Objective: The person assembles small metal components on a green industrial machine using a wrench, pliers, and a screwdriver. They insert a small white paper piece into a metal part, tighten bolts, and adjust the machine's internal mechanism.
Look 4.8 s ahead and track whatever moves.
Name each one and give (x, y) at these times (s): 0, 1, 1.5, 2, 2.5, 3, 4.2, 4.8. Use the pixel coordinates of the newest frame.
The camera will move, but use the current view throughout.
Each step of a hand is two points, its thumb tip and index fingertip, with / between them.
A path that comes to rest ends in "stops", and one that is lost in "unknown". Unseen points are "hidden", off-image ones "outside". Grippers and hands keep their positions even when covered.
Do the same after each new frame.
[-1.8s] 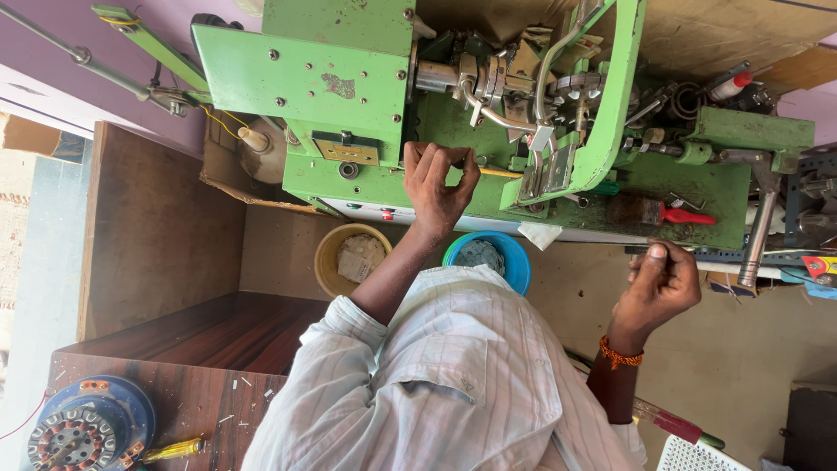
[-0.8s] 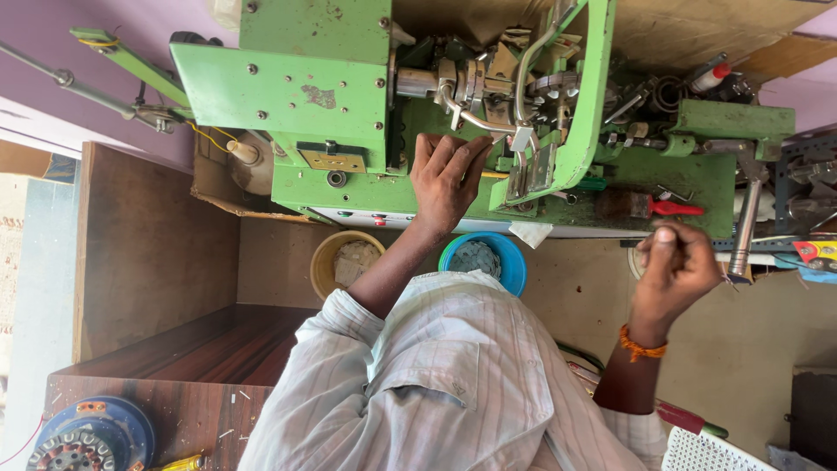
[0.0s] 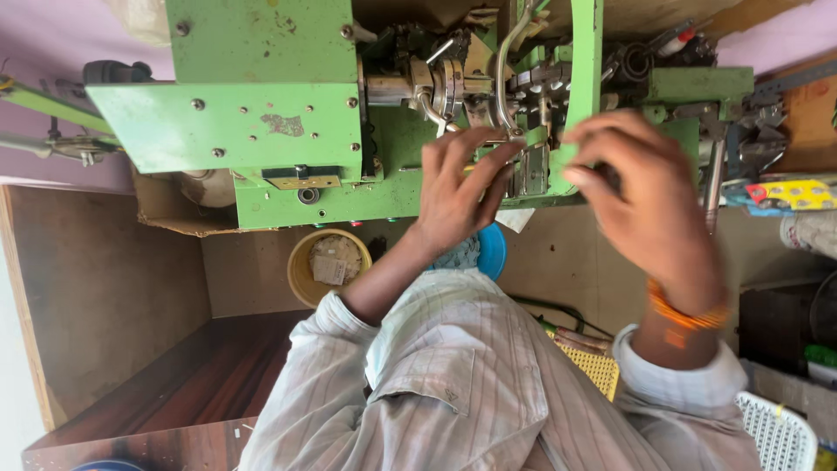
green pivoting machine arm: (585, 81) (540, 75) (598, 72) (712, 120) stops
steel rotating winding head with curved tube: (425, 89) (411, 88) (411, 88) (410, 83) (416, 86) (390, 81) (387, 71) (387, 71)
left hand: (503, 168)/(509, 141) (485, 123)/(473, 128) (487, 153)/(478, 127) (392, 86)/(389, 76) (464, 147)/(459, 136) (430, 2)/(419, 14) (440, 111)/(429, 102) (456, 186)/(452, 161)
right hand: (564, 171)/(576, 163) (518, 130)/(511, 106) (546, 103)/(545, 96) (605, 82)/(599, 83) (526, 171)/(520, 170) (527, 127)/(528, 124) unknown

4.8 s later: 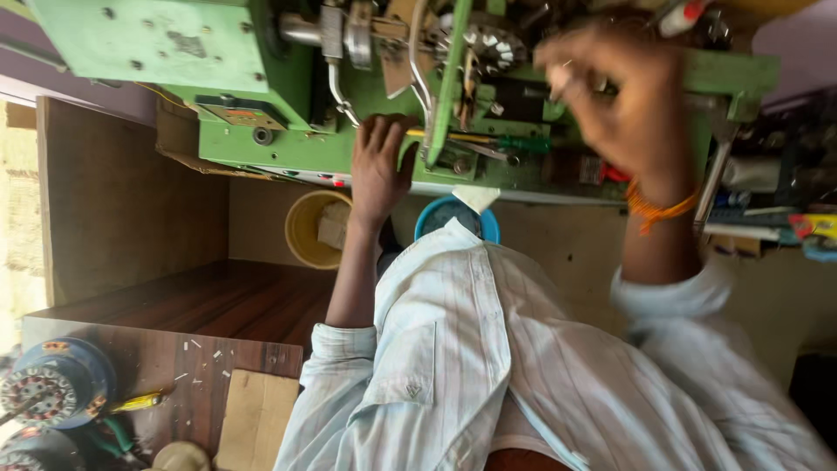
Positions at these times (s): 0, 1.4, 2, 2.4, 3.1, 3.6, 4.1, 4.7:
steel ring wrench: (480, 150) hidden (460, 192) (458, 196) (460, 205) (540, 201) (583, 203) (541, 193)
green pivoting machine arm: (449, 79) (441, 65) (449, 58) (453, 64) (451, 63) (455, 35) outside (410, 34)
left hand: (412, 155)/(407, 127) (436, 73)/(430, 28) (425, 64)/(450, 75) (426, 85)/(446, 77) (420, 107)/(454, 91) (429, 131)/(438, 102) (431, 82)/(450, 94) (391, 143)/(397, 124)

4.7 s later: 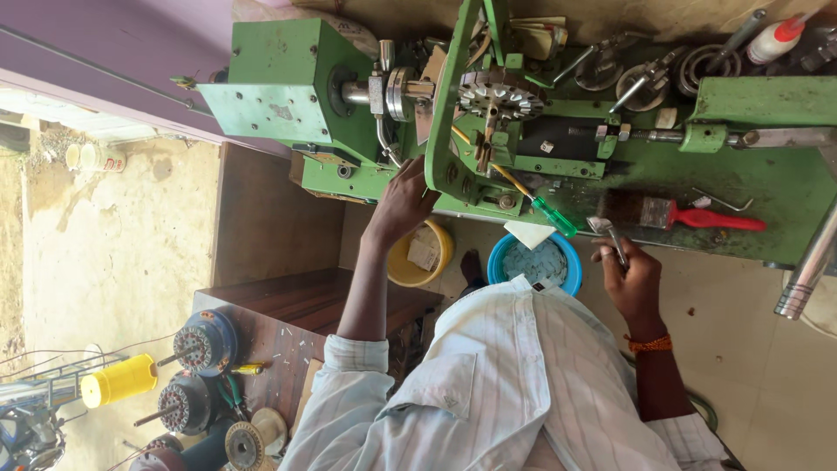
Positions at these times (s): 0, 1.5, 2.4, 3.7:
steel ring wrench: (615, 242) (566, 143) (569, 209) (543, 223)
green pivoting machine arm: (447, 98) (478, 110) (478, 122) (435, 79)
left hand: (439, 189)/(444, 173) (449, 182)/(456, 181) (414, 193)/(420, 191) (393, 153)/(437, 138)
right hand: (606, 249)/(600, 243) (542, 162)/(523, 179) (569, 225)/(583, 213) (550, 243)/(525, 243)

